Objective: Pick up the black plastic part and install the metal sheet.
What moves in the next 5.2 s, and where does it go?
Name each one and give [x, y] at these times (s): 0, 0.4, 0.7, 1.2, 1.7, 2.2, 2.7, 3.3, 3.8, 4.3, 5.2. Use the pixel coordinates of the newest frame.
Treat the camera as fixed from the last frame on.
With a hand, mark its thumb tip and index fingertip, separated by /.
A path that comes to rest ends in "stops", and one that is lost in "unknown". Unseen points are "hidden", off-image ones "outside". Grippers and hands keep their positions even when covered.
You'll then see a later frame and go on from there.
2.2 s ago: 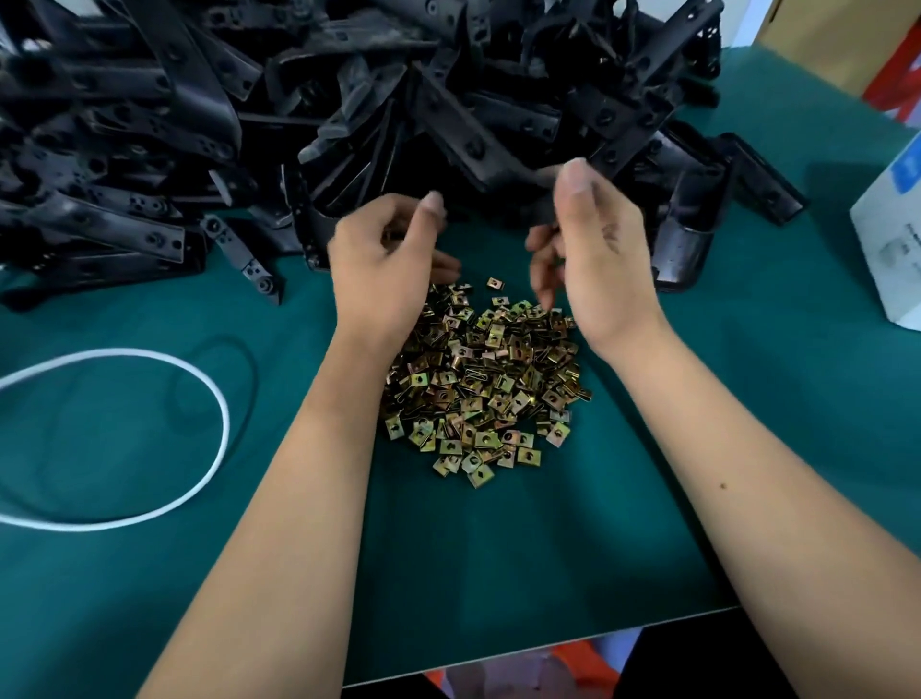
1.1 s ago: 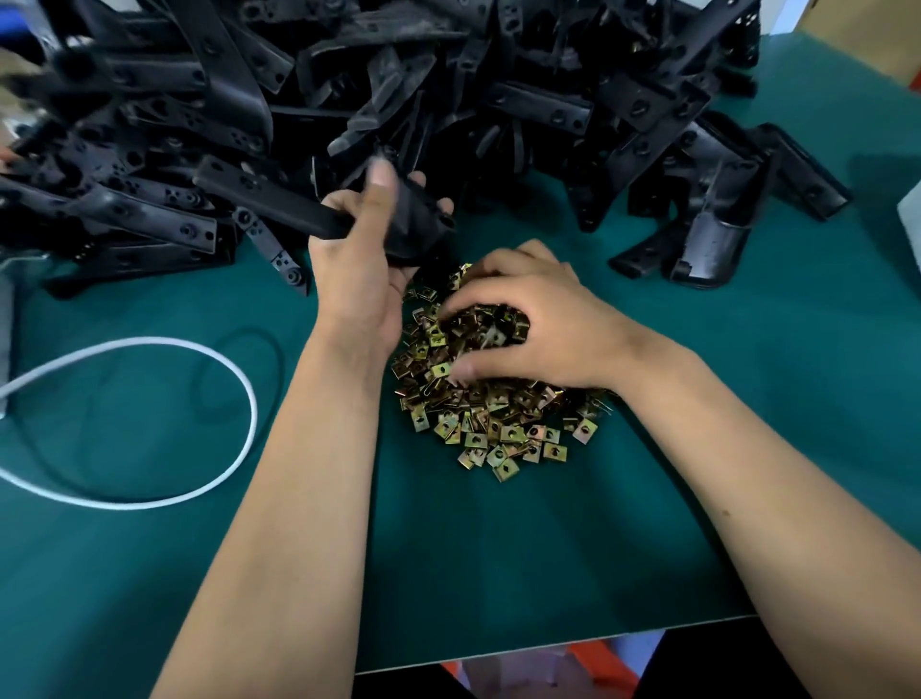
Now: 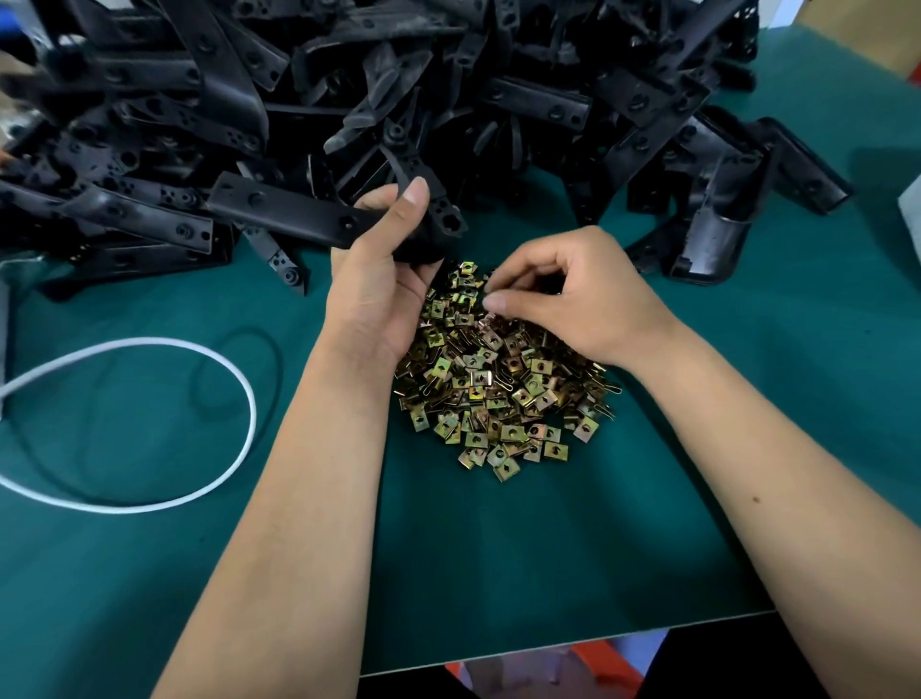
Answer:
black plastic bracket: [371, 225] [390, 224] [404, 223] [422, 228] [424, 227] [430, 224] [434, 223] [438, 226] [419, 220] [391, 231] [408, 241]
brass-colored metal clip: [485, 297] [504, 263] [508, 247] [520, 232] [510, 243] [515, 233] [512, 237] [513, 239] [490, 224] [463, 223] [465, 254]
left hand: [429, 195]/[404, 205] [444, 208]/[424, 203] [459, 226]/[433, 202] [480, 245]/[452, 210] [484, 252]/[459, 211] [489, 244]/[465, 207] [487, 248]/[468, 209] [493, 251]/[470, 219] [474, 238]/[449, 210] [450, 215]/[425, 216] [452, 219]/[406, 242]
right hand: [486, 302]/[488, 292] [505, 274]/[491, 246] [520, 241]/[504, 258] [529, 222]/[520, 256] [515, 233]/[508, 271] [521, 224]/[505, 245] [519, 232]/[512, 237] [520, 235]/[518, 260] [538, 218]/[510, 225] [510, 273]/[507, 268] [519, 242]/[506, 259]

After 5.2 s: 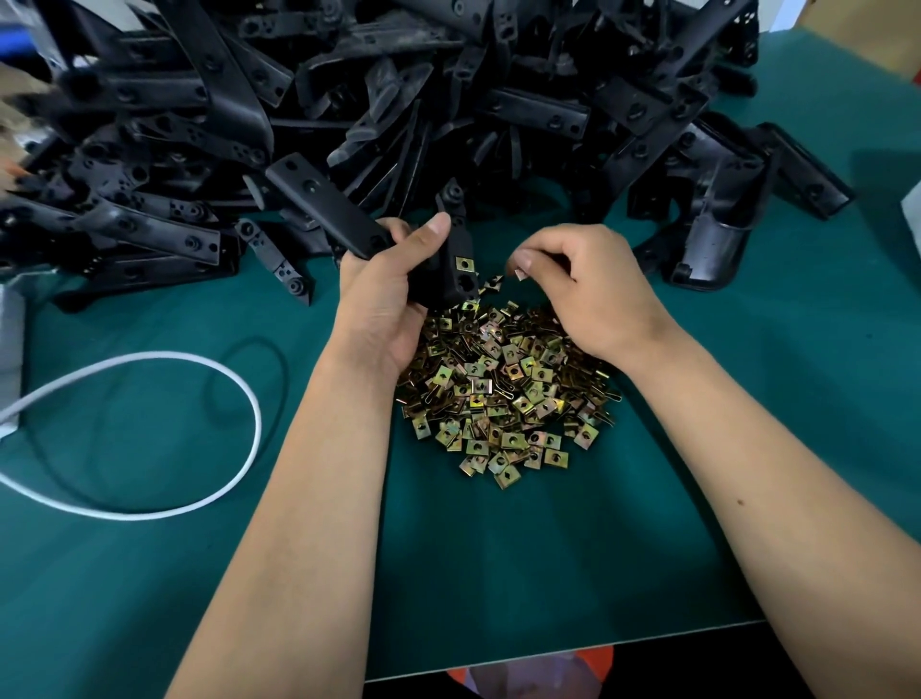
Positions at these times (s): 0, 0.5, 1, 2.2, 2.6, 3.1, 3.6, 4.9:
black plastic bracket: [409, 252] [408, 255] [425, 258] [450, 256] [444, 252] [447, 256] [454, 258] [467, 253]
brass-colored metal clip: [465, 264] [464, 265] [477, 279] [507, 285] [503, 280] [503, 284] [511, 286] [532, 263]
brass-colored metal clip: [518, 274] [522, 254] [506, 245] [516, 231] [517, 228] [518, 234] [522, 234] [523, 214]
left hand: [452, 229]/[407, 253] [453, 228]/[408, 250] [467, 237]/[426, 249] [496, 241]/[452, 248] [489, 235]/[449, 247] [491, 239]/[451, 251] [499, 242]/[459, 255] [501, 253]/[470, 243]
right hand: [519, 251]/[506, 268] [530, 242]/[524, 251] [510, 254]/[508, 243] [517, 244]/[521, 231] [523, 238]/[528, 228] [518, 243]/[545, 227] [524, 242]/[561, 232] [557, 207]/[521, 238]

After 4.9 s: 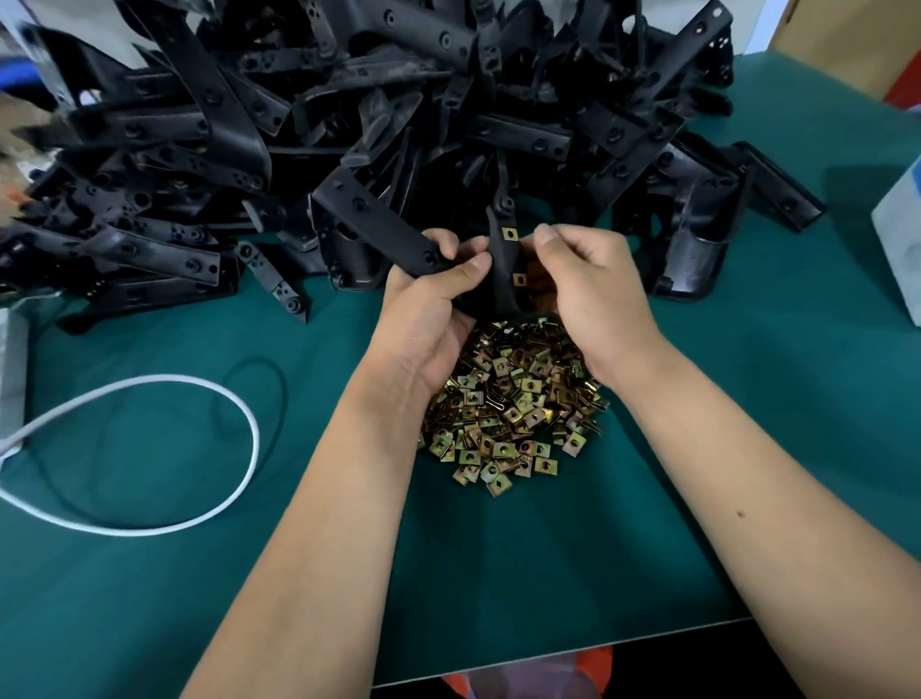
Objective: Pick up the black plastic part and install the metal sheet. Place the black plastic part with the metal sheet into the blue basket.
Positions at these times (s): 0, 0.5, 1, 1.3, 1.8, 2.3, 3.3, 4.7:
black plastic bracket: [458, 271] [741, 235] outside outside hidden hidden hidden hidden
left hand: [490, 271]/[460, 262] [767, 269]/[783, 228] outside outside outside [598, 248]/[618, 226] [385, 201]/[441, 220] [391, 220]/[370, 162]
right hand: [541, 227]/[509, 256] [808, 203]/[788, 240] outside outside outside [607, 298]/[582, 284] [437, 290]/[429, 284] [492, 280]/[482, 276]

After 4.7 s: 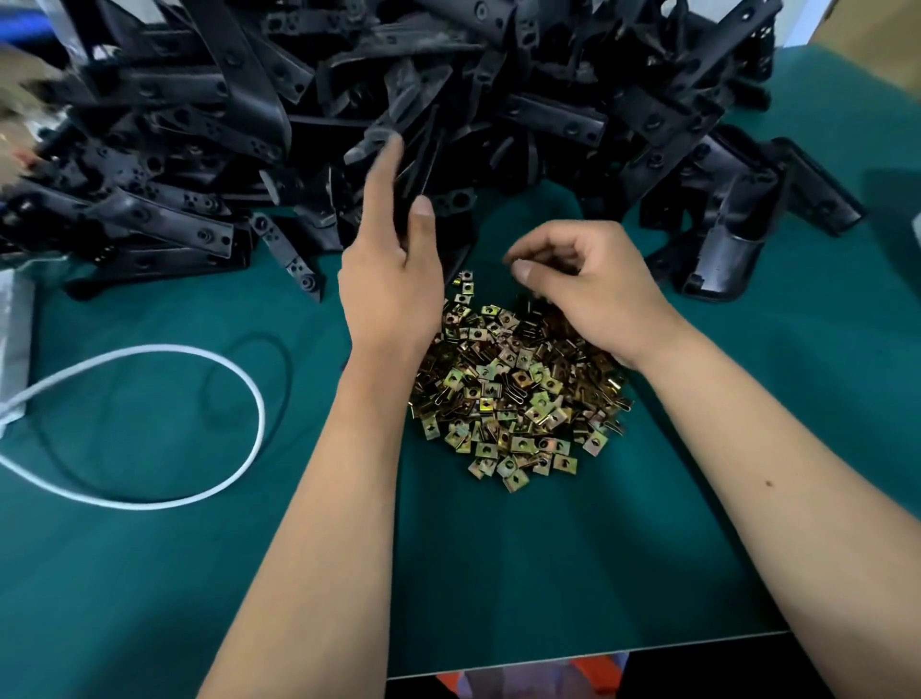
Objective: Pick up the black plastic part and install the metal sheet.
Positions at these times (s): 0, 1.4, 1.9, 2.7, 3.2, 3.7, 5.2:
black plastic bracket: [443, 238] [457, 277] [460, 273] [458, 264] [484, 275] stops
brass-colored metal clip: [512, 264] [517, 253] [522, 261] [544, 242] [532, 245] [532, 259] [527, 255]
left hand: [417, 198]/[398, 135] [515, 266]/[507, 257] [505, 271]/[503, 272] [512, 272]/[460, 207] [531, 305]/[506, 233] [535, 308]/[510, 239] [540, 302]/[453, 189]
right hand: [516, 268]/[506, 263] [525, 262]/[512, 240] [529, 247]/[527, 260] [552, 244]/[542, 233] [532, 236]/[529, 251] [531, 238]/[531, 254] [528, 244]/[521, 225]

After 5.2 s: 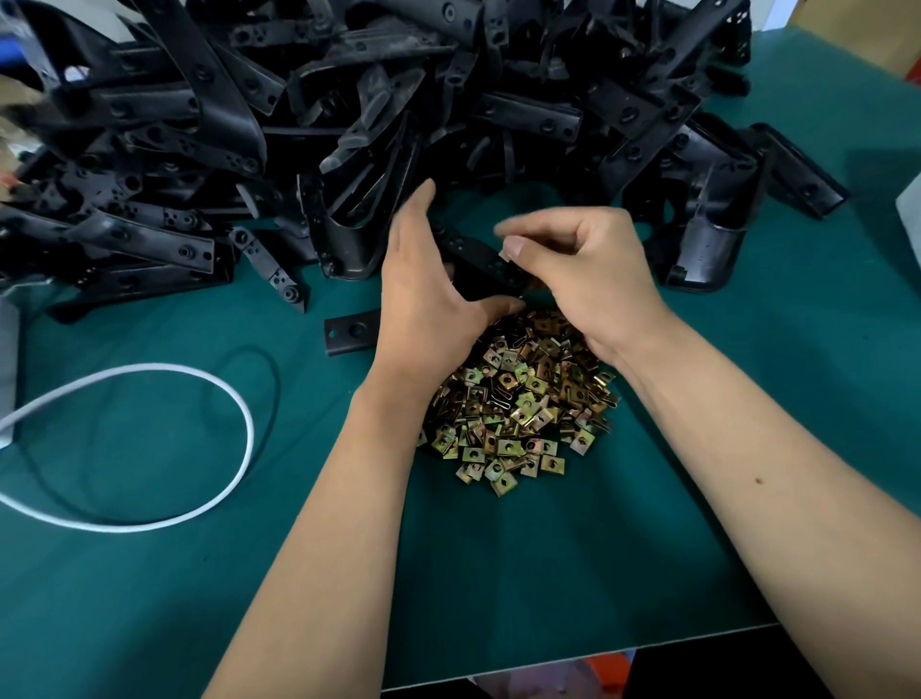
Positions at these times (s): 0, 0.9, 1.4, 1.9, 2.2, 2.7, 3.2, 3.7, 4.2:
black plastic bracket: [466, 274] [465, 268] [464, 271] [431, 256] [430, 258] [441, 262] [458, 286] [465, 282] [468, 285]
brass-colored metal clip: [507, 255] [494, 256] [495, 262] [462, 236] [467, 239] [478, 247] [486, 281] [486, 295] [487, 299]
brass-colored metal clip: hidden hidden hidden hidden [503, 308] [516, 265] [530, 225] [502, 254] [492, 251]
left hand: [523, 302]/[430, 193] [525, 292]/[427, 195] [523, 296]/[423, 197] [474, 260]/[368, 176] [447, 227]/[372, 172] [460, 238]/[387, 193] [434, 223]/[424, 184] [431, 202]/[442, 215] [434, 204]/[451, 214]
right hand: [507, 244]/[498, 226] [517, 232]/[492, 239] [516, 234]/[510, 272] [542, 232]/[519, 244] [503, 307]/[509, 305] [515, 260]/[525, 268] [534, 243]/[513, 208] [507, 260]/[500, 242] [499, 246]/[489, 232]

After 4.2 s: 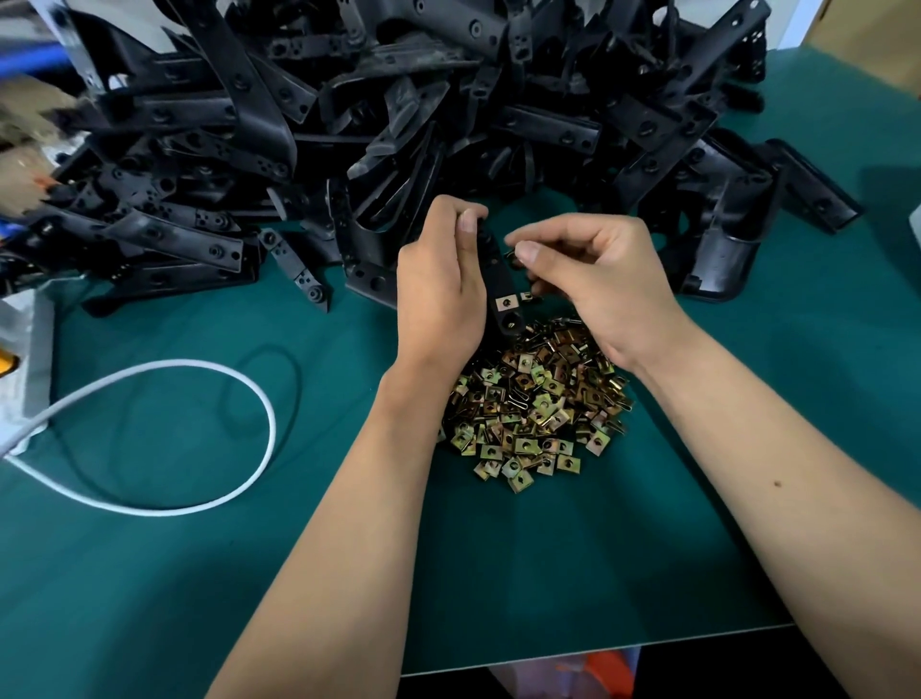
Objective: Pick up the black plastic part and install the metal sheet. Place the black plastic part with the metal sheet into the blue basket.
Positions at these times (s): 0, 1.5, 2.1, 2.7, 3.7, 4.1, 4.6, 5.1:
black plastic bracket: [489, 288] [494, 289] [505, 299] [459, 284] [887, 263] outside outside hidden
brass-colored metal clip: [507, 303] [512, 308] [519, 321] [485, 290] [912, 292] hidden hidden hidden
brass-colored metal clip: [514, 257] [513, 261] [503, 274] [457, 255] [902, 228] hidden hidden hidden
left hand: [460, 210]/[474, 221] [473, 210]/[477, 221] [477, 215]/[485, 217] [411, 207]/[419, 213] [917, 182]/[835, 216] outside outside outside
right hand: [520, 252]/[512, 238] [522, 257]/[517, 252] [509, 270]/[531, 242] [470, 303]/[484, 294] [857, 270]/[876, 216] outside outside outside

